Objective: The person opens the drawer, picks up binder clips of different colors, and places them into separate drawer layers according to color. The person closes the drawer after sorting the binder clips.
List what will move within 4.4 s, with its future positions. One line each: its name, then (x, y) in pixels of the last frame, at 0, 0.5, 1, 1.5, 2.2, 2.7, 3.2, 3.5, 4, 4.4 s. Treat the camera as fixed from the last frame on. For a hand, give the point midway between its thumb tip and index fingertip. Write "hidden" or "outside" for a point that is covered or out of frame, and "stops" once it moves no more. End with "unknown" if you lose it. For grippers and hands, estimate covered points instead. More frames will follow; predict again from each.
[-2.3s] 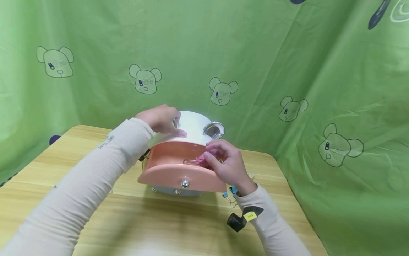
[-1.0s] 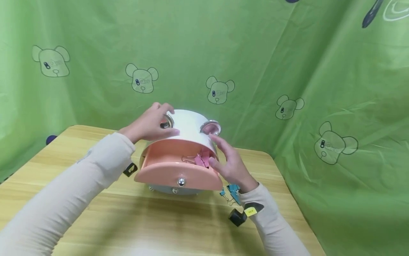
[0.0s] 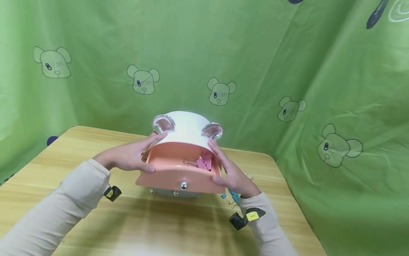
pink drawer: (181, 171) (182, 167) (182, 162) (180, 156) stops
left hand: (173, 149) (173, 146) (175, 143) (173, 143) (171, 145) (172, 135) (179, 128) (183, 128) (185, 136) (184, 136)
right hand: (219, 157) (217, 153) (217, 151) (216, 153) (218, 152) (219, 152) (221, 154) (207, 166) (189, 181) (187, 181)

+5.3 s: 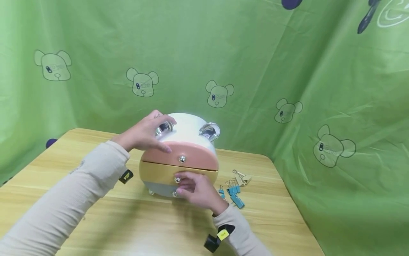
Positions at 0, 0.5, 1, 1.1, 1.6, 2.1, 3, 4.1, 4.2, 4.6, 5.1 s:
yellow drawer: (178, 176) (178, 178) (177, 181) (177, 182) (175, 187) stops
right hand: (186, 183) (185, 189) (184, 197) (184, 199) (182, 209) (183, 211) (211, 185) (243, 167) (244, 168) (246, 172) (250, 174)

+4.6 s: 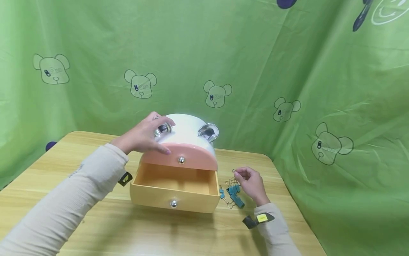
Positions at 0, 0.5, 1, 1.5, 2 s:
right hand: (245, 171) (249, 173) (250, 175) (249, 180) unknown

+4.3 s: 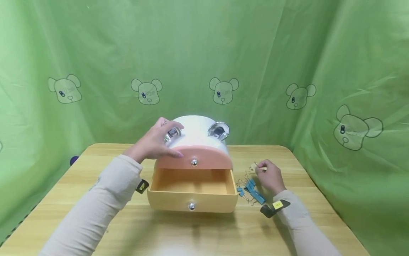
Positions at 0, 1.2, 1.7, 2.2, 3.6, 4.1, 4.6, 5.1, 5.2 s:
bunch of yellow binder clips: (254, 169) (250, 164) (250, 162) (248, 160) (244, 159) (242, 160) (239, 161) (234, 165) (232, 166)
right hand: (266, 167) (264, 162) (264, 160) (263, 159) (259, 158) (257, 159) (255, 161) (249, 164) (248, 165)

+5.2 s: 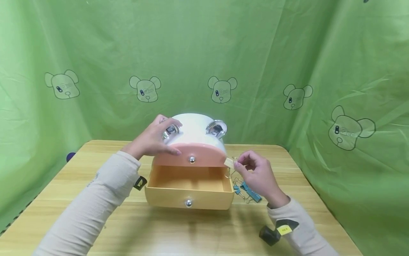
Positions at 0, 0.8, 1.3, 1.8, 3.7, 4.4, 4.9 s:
bunch of yellow binder clips: (229, 164) (223, 170) (220, 172) (218, 173) (216, 177) (214, 182) (214, 182)
right hand: (245, 163) (238, 168) (235, 170) (233, 171) (228, 176) (233, 171) (238, 164)

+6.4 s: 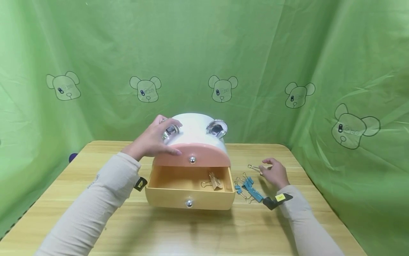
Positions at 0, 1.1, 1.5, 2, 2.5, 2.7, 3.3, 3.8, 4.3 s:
yellow binder clip: (262, 169) (263, 171) (264, 176) (263, 177) (260, 175) (258, 174) (256, 171) (253, 168) (249, 166)
right hand: (270, 163) (271, 174) (273, 177) (273, 179) (270, 176) (268, 176) (265, 172) (262, 170) (258, 167)

